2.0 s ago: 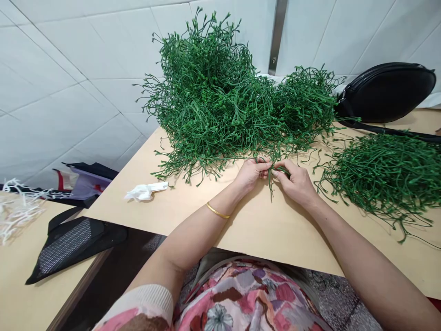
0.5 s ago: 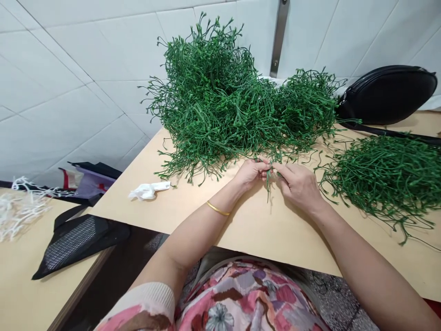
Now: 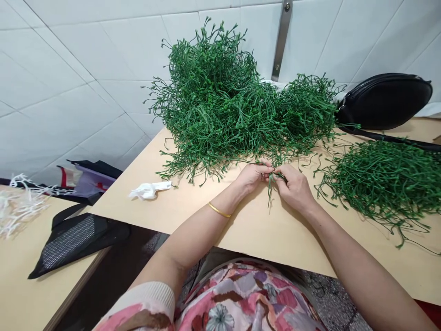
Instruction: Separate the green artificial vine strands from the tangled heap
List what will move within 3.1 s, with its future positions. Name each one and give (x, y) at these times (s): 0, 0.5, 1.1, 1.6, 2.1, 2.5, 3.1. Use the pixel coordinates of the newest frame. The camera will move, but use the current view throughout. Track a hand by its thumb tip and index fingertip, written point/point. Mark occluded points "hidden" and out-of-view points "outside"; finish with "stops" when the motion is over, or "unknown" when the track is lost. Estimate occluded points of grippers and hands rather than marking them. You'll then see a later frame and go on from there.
left hand: (275, 171)/(270, 168) (276, 171)/(272, 165) (277, 168)/(273, 168) (278, 170)/(274, 169) (279, 172)/(276, 171) (278, 178)/(279, 180) (275, 181)/(278, 183)
right hand: (276, 177)/(272, 177) (275, 173)/(272, 173) (279, 178)/(277, 182) (297, 168)/(291, 164) (293, 167)/(285, 164) (294, 172)/(284, 166) (281, 182)/(276, 182)

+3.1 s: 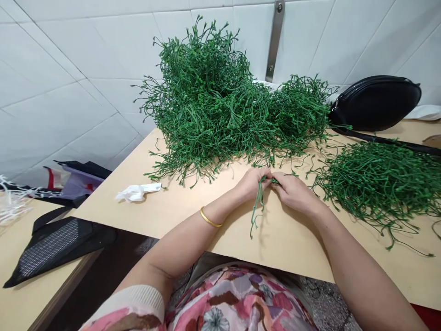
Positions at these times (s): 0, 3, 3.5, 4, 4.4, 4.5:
green artificial vine strand: (261, 188) (271, 183) (271, 191) hidden hidden hidden
left hand: (268, 183)/(270, 185) (280, 178)/(279, 181) (283, 198)/(282, 193) (274, 177)/(273, 181) (274, 175)/(274, 180) (281, 174)/(279, 178)
right hand: (273, 184)/(269, 184) (299, 183)/(293, 169) (291, 188)/(284, 189) (385, 282)/(365, 265) (305, 151)/(306, 147) (298, 152)/(297, 151)

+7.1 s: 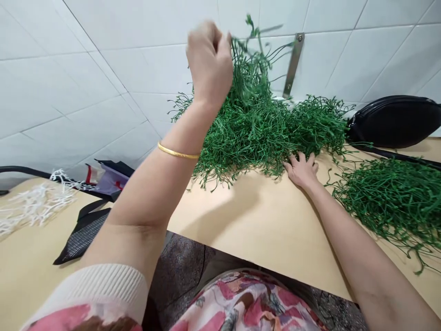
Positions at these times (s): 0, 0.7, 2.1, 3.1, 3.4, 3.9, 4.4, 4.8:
small tangled green vine clump: (252, 60) (271, 180) (277, 161) stops
green artificial vine strand: hidden (281, 204) (293, 182) (288, 183) (287, 183) (291, 180) (289, 182) (288, 183)
left hand: (231, 37)/(222, 52) (277, 203)/(275, 204) (292, 182)/(289, 183) unknown
right hand: (285, 162)/(290, 155) (307, 196)/(304, 200) (300, 182)/(301, 186) (295, 188)/(289, 187) (292, 189)/(289, 186) (295, 187)/(293, 186) (295, 192)/(292, 198) (298, 186)/(295, 183)

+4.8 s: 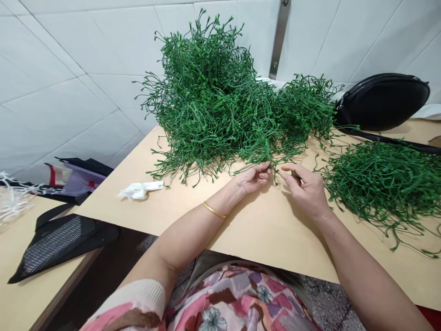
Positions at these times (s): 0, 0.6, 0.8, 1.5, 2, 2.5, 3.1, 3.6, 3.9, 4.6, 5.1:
green artificial vine strand: (274, 173) (283, 181) (306, 174) hidden hidden hidden hidden hidden hidden hidden hidden
green artificial vine strand: hidden hidden (269, 167) (275, 168) (275, 175) (276, 178) (270, 175) hidden hidden hidden hidden
left hand: (269, 165)/(268, 166) (275, 169)/(273, 176) (263, 157)/(262, 161) (267, 162)/(272, 165) (272, 165)/(275, 171) (274, 165)/(270, 169) (270, 164)/(268, 167) (267, 162)/(263, 166) (274, 168)/(268, 171) (266, 154)/(259, 155) (273, 162)/(269, 161)
right hand: (284, 175)/(281, 173) (292, 169)/(289, 169) (304, 161)/(303, 165) (370, 148)/(378, 137) (276, 170)/(270, 168) (278, 174)/(276, 175) (270, 180)/(268, 187) (334, 167)/(345, 172) (273, 162)/(286, 141) (288, 146)/(292, 152) (284, 170)/(279, 179)

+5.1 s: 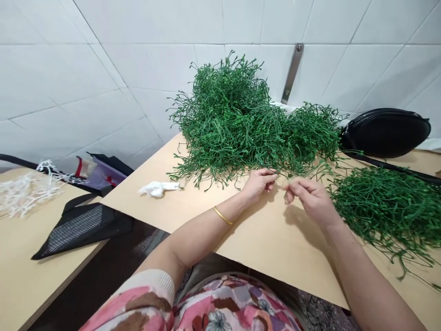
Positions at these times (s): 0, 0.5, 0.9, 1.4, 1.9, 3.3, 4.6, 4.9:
branching green artificial vine sprig: (292, 171) (293, 173) (284, 178) (286, 178) (289, 175) (299, 187) (297, 206) (296, 206)
left hand: (280, 176)/(277, 175) (279, 173)/(274, 176) (271, 183)/(275, 180) (273, 183)/(276, 180) (274, 183)/(273, 182) (285, 185)/(282, 189) (275, 176)/(269, 182) (269, 161)/(267, 168)
right hand: (290, 183)/(285, 191) (280, 188)/(275, 190) (284, 183)/(275, 171) (281, 184)/(279, 184) (278, 180)/(275, 181) (286, 182)/(289, 193) (307, 181)/(309, 198) (307, 175)/(313, 193)

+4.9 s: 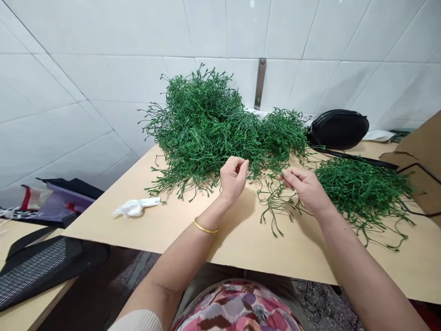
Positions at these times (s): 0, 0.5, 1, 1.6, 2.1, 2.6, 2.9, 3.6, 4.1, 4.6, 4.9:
branching green artificial vine sprig: (277, 200) (270, 210) (268, 218) (264, 209) (264, 212) (264, 216) (264, 218) (265, 222) stops
left hand: (248, 163)/(248, 170) (261, 184)/(261, 190) (270, 178)/(265, 185) (266, 173)/(262, 180) (271, 179)/(270, 178) (264, 182)/(264, 188) (261, 181)/(261, 188) (263, 183)/(260, 190) (263, 184)/(260, 191) (265, 183)/(262, 188) (265, 176)/(261, 188)
right hand: (282, 172)/(289, 187) (266, 183)/(268, 190) (268, 176)/(271, 188) (275, 171)/(274, 177) (273, 171)/(272, 175) (265, 178)/(262, 177) (267, 180)/(262, 175) (267, 183)/(258, 179) (267, 182)/(262, 182) (265, 181)/(260, 181) (266, 180)/(263, 184)

